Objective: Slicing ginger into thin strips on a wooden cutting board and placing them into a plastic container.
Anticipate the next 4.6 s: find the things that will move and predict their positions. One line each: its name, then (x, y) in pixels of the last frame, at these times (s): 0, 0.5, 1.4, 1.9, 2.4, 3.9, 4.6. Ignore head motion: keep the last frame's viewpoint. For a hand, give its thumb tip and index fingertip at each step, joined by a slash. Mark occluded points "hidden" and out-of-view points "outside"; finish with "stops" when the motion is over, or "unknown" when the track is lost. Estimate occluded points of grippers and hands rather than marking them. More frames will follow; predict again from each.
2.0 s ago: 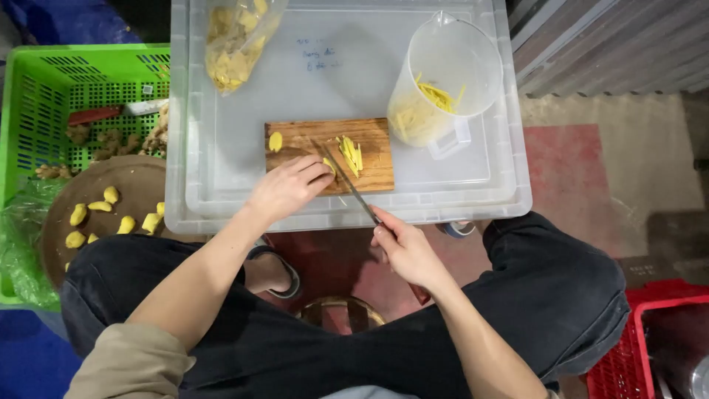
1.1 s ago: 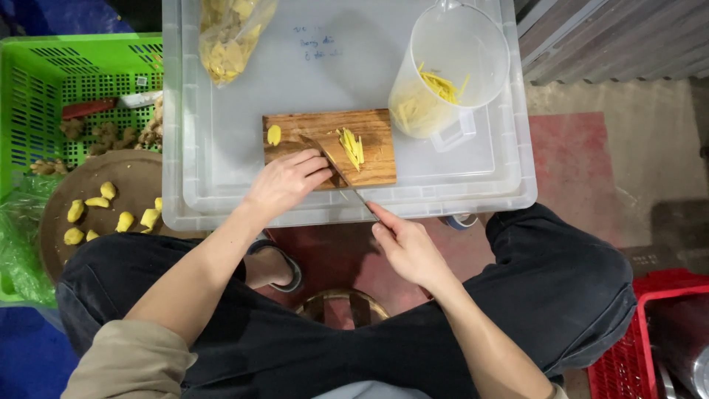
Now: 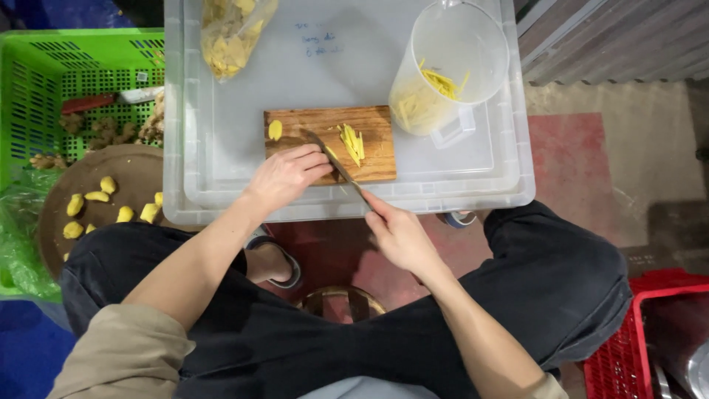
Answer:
knife with red wooden handle: (360, 195) (366, 204) (370, 206) (353, 192) (369, 203) stops
right hand: (368, 218)/(359, 195) (377, 227)/(368, 204) (381, 227)/(372, 205) (359, 216)/(350, 194) (383, 226)/(373, 207) stops

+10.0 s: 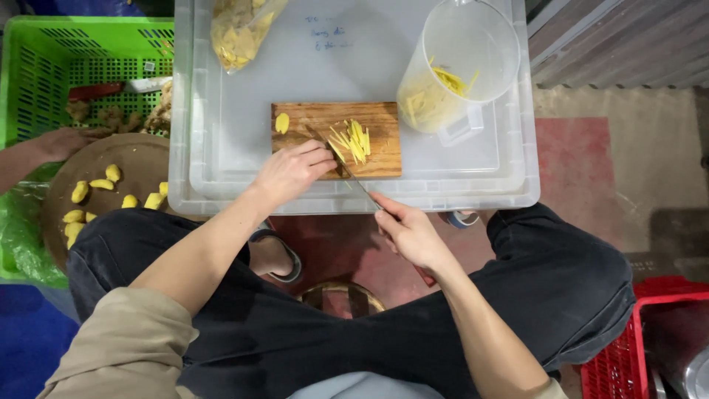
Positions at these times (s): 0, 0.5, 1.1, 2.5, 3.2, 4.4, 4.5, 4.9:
knife with red wooden handle: (369, 197) (373, 196) (356, 185) (366, 196) (366, 196) (370, 200) (366, 198) (365, 195)
right hand: (380, 215)/(373, 199) (383, 211)/(375, 195) (366, 204)/(358, 188) (377, 213)/(368, 197) (378, 214)/(372, 197) (380, 214)/(371, 198) (379, 215)/(371, 197) (374, 212)/(365, 197)

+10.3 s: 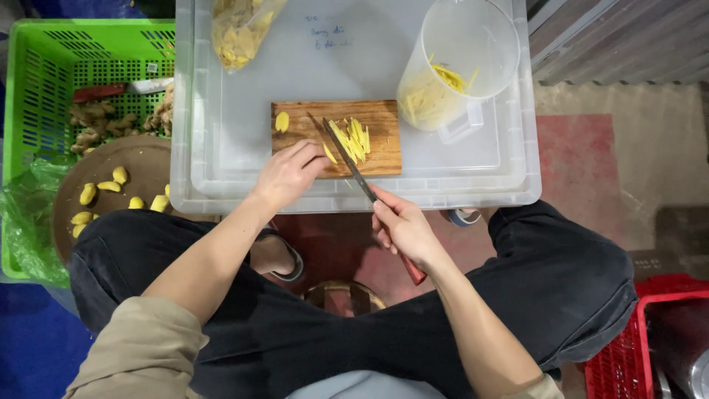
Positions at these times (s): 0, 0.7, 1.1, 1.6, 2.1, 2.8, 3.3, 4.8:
knife with red wooden handle: (368, 193) (364, 197) (362, 195) (362, 196) (369, 199) (379, 190) (389, 173) (386, 188)
left hand: (324, 161)/(322, 164) (327, 165)/(319, 169) (328, 164)/(320, 168) (328, 166)/(320, 170) (317, 165)/(310, 172) (318, 147)/(311, 149) (345, 195)/(345, 183) (345, 141)/(357, 131)
right hand: (377, 205)/(369, 190) (374, 210)/(365, 194) (372, 210)/(362, 195) (371, 210)/(363, 195) (378, 209)/(371, 193) (387, 199)/(381, 185) (392, 199)/(393, 174) (396, 212)/(391, 189)

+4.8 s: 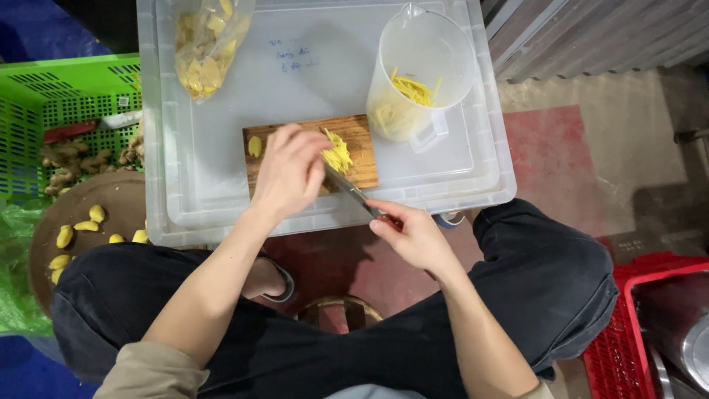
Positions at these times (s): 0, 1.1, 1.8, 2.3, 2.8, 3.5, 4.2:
knife with red wooden handle: (363, 202) (368, 216) (477, 140) (486, 148) (484, 148) (373, 213) (383, 208)
pile of thin ginger strips: (337, 152) (332, 151) (443, 24) (413, 96) stops
left hand: (318, 160)/(329, 150) (319, 156)/(323, 145) (422, 42)/(436, 19) (401, 93)/(452, 43) (377, 70)/(390, 56) (259, 145)/(254, 134) (7, 241)/(8, 230)
right hand: (376, 225)/(369, 203) (376, 211)/(365, 201) (484, 147)/(472, 123) (500, 150)/(493, 121) (491, 153)/(482, 123) (374, 231)/(371, 206) (386, 216)/(382, 193)

